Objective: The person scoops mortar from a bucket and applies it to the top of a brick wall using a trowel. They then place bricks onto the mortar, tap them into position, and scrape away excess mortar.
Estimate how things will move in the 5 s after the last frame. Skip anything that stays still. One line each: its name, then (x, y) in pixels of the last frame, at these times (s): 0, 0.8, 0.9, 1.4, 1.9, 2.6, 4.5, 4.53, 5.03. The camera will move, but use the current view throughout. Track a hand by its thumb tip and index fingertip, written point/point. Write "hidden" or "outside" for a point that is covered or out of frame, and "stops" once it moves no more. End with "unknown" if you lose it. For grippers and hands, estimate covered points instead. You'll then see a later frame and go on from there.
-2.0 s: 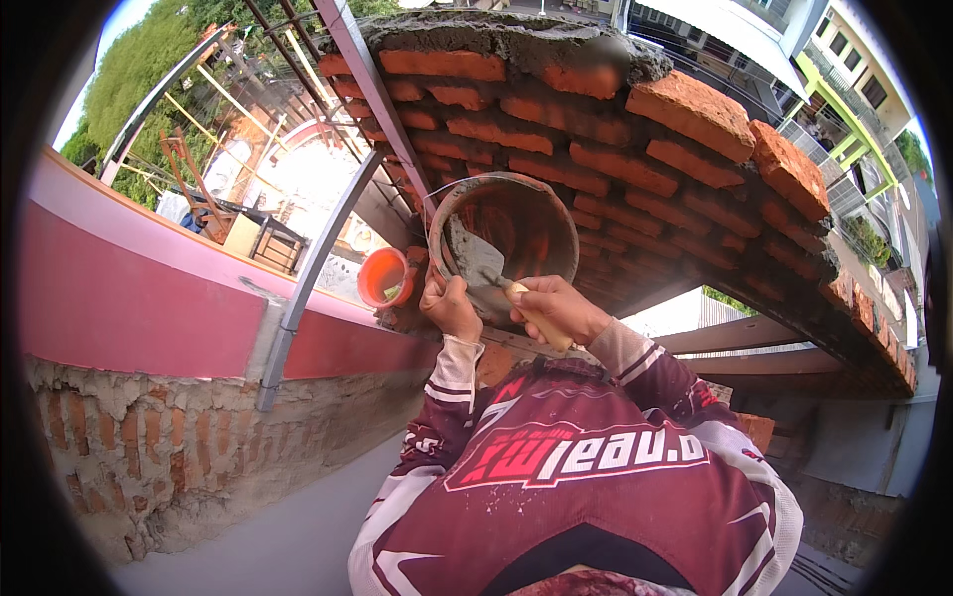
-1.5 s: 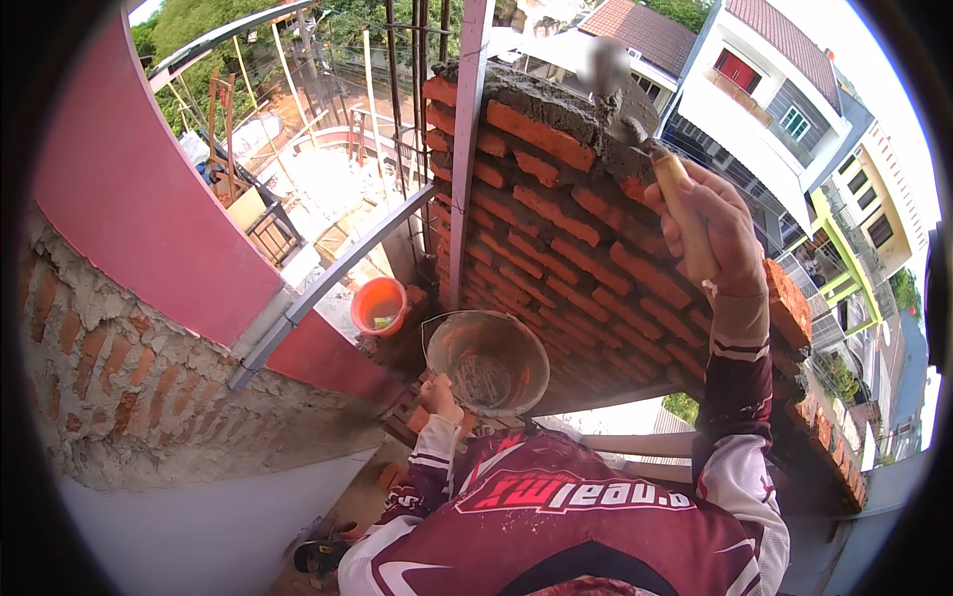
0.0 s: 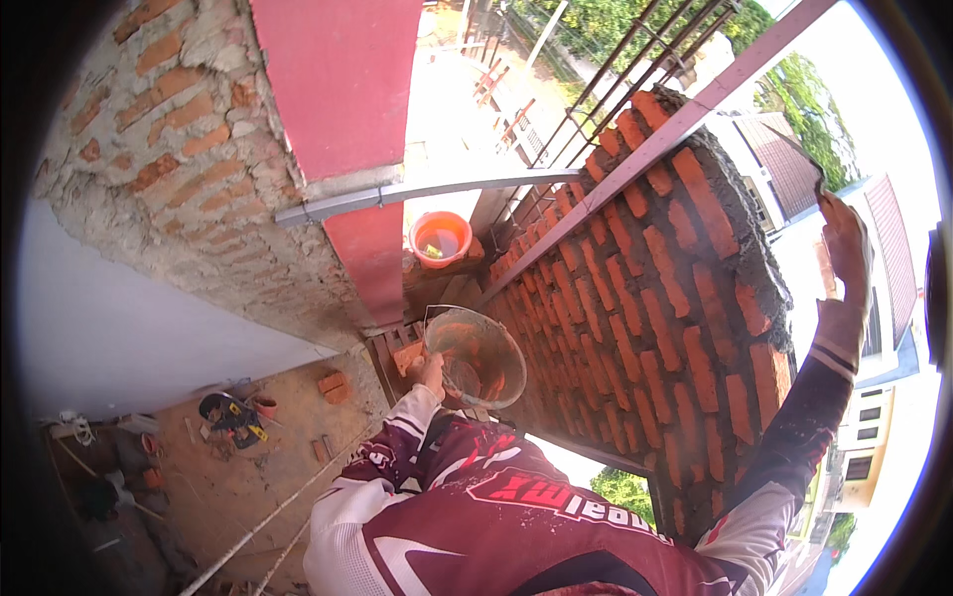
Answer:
steel trowel with wooden handle: (816, 182) (572, 437) (568, 455) (562, 461) (548, 497) (533, 504) (551, 482) (551, 473) (496, 396)
mortar-stained bucket: (474, 359) (367, 388) (328, 393) hidden hidden hidden hidden hidden hidden
left hand: (438, 356)/(436, 360) (350, 400)/(355, 408) (303, 411)/(317, 415) (483, 259)/(475, 252) (681, 105)/(665, 84) (679, 98)/(670, 82) (431, 432)/(420, 420) (435, 426)/(420, 416) (516, 425)/(508, 439)
right hand: (828, 213)/(828, 192) (577, 448)/(573, 435) (577, 464)/(575, 454) (557, 479)/(560, 471) (540, 508)/(537, 512) (524, 514)/(521, 517) (540, 502)/(541, 502) (542, 493)/(543, 494) (528, 448)/(524, 443)

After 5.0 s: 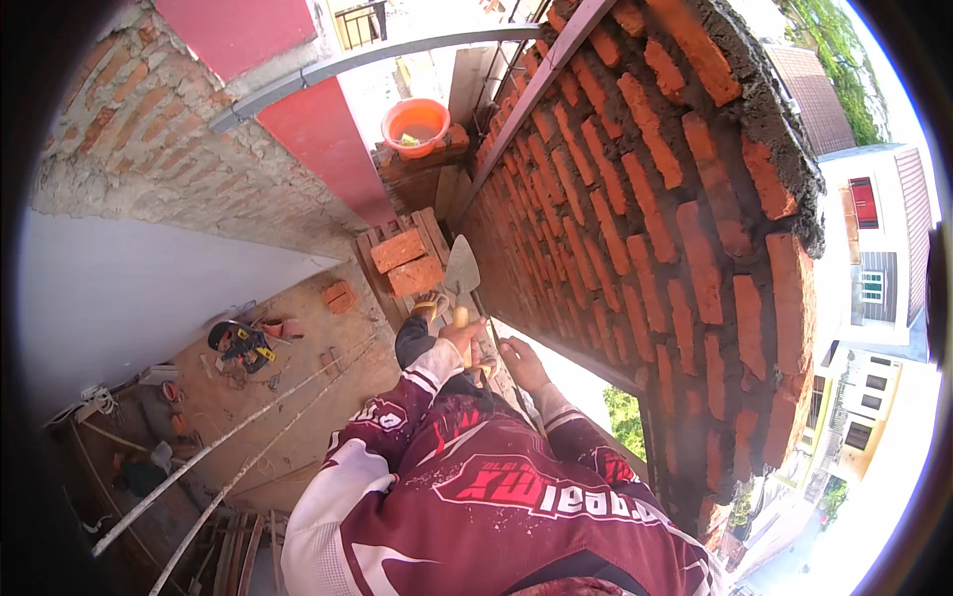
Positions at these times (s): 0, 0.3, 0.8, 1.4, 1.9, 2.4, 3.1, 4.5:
steel trowel with wooden handle: (462, 286) (386, 356) (368, 422) (377, 428) (378, 394) (354, 300) (326, 326) (330, 300)
red clay brick: (415, 274) (415, 274) (415, 274) (414, 283) (422, 295) (769, 112) outside outside
left hand: (483, 320)/(477, 336) (409, 355)/(414, 372) (389, 428)/(396, 443) (399, 437)/(407, 449) (397, 401)/(402, 413) (372, 307)/(374, 316) (345, 323)/(349, 331) (348, 305)/(349, 315)
right hand: (500, 349)/(499, 342) (532, 407)/(541, 399) (443, 300)/(426, 277) (434, 290)/(425, 267) (436, 308)/(435, 291) (806, 239)/(772, 150) outside outside

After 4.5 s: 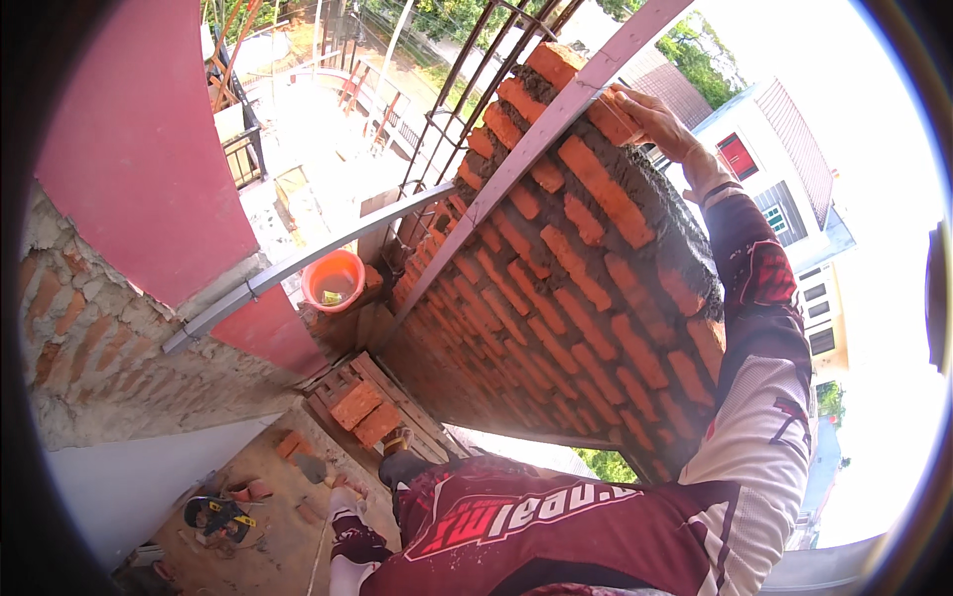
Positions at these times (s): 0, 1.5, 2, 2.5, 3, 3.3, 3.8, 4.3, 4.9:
steel trowel with wooden handle: (320, 474) (333, 489) (337, 479) (347, 471) (391, 475) (391, 518) (418, 546) (395, 510) (328, 453)
red clay brick: (356, 404) (356, 404) (356, 404) (356, 404) (356, 404) (356, 404) (351, 406) (416, 420) (795, 256)
left hand: (339, 472)/(344, 482) (355, 489)/(359, 496) (360, 482)/(363, 492) (368, 472)/(374, 485) (414, 477)/(420, 489) (418, 516)/(426, 524) (445, 543)/(453, 549) (411, 504)/(420, 509) (350, 458)/(354, 463)
right hand: (621, 94)/(610, 89) (575, 50)/(582, 66) (591, 30)/(598, 48) (673, 64)/(679, 65) (505, 477)/(505, 466) (449, 449)/(445, 438) (373, 408)/(342, 404) (420, 431)/(407, 405) (809, 302)/(804, 229)

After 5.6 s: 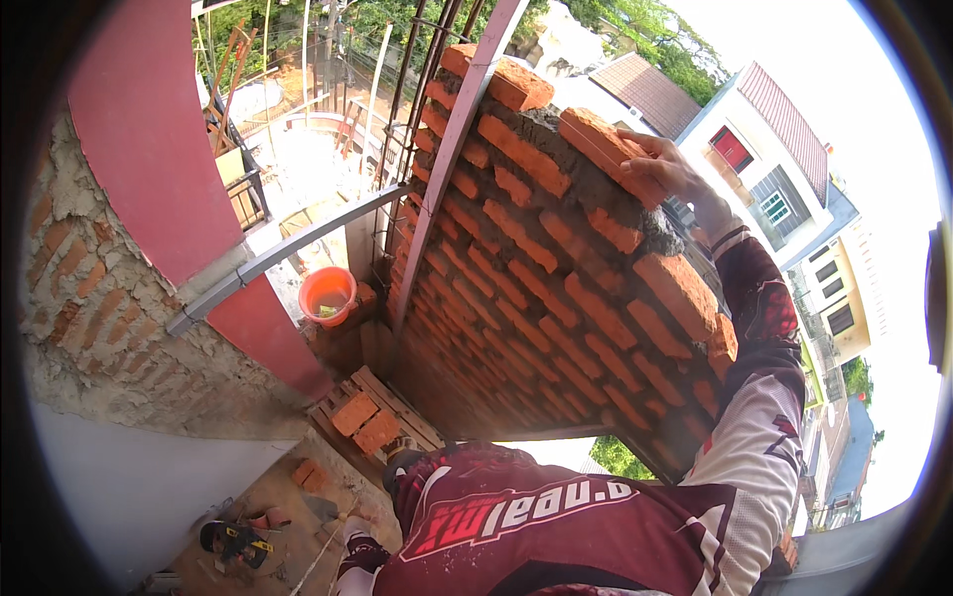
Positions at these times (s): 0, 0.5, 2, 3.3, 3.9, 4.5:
steel trowel with wooden handle: (331, 513) (325, 481) (328, 494) (334, 504) (337, 420) (456, 351)
red clay brick: (614, 155) (596, 149) (602, 154) (601, 154) (591, 148) (591, 148)
left hand: (355, 506)/(359, 510) (352, 480)/(356, 482) (354, 493)/(357, 499) (359, 502)/(362, 505) (363, 441)/(361, 447) (455, 405)/(448, 404)
right hand: (626, 167)/(617, 135) (605, 156)/(600, 128) (587, 64)/(586, 53) (566, 64)/(573, 51) (548, 99)/(542, 64) (490, 446)/(486, 460)

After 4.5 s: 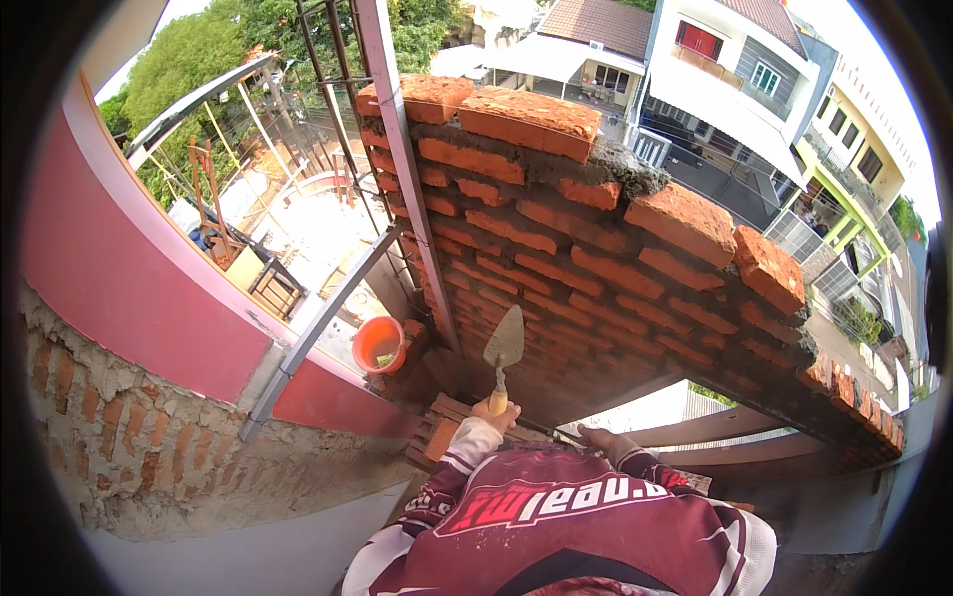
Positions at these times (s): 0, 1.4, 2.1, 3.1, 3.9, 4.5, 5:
steel trowel with wooden handle: (502, 358) (518, 338) (411, 197) (437, 198) (588, 228) (544, 344) (459, 262)
left hand: (518, 408)/(512, 409) (477, 496)/(468, 503) (485, 521)/(471, 522) (486, 526)/(474, 523) (479, 491)/(473, 486) (473, 491)/(470, 496) (475, 502)/(473, 507)
right hand: (572, 430)/(575, 443) (528, 373)/(532, 366) (426, 222)/(425, 225) (460, 216)/(459, 220) (620, 266)/(622, 250) (599, 334)/(583, 316) (501, 287)/(503, 270)

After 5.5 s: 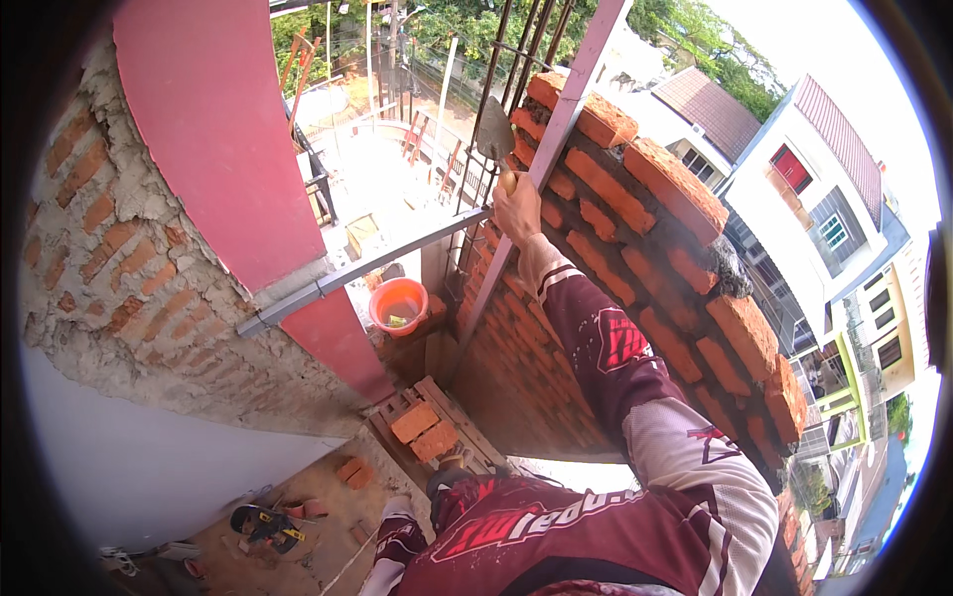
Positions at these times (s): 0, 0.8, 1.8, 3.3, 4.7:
steel trowel with wooden handle: (499, 149) (528, 134) (506, 274) (637, 312) (630, 326)
left hand: (409, 494)/(405, 496) (410, 487)/(402, 494) (407, 485)/(403, 487) (409, 454)/(399, 455) (410, 454)/(401, 445)
right hand: (501, 186)/(511, 178) (531, 172)/(543, 159) (543, 285)/(551, 284) (620, 363)/(637, 347) (613, 372)/(631, 357)

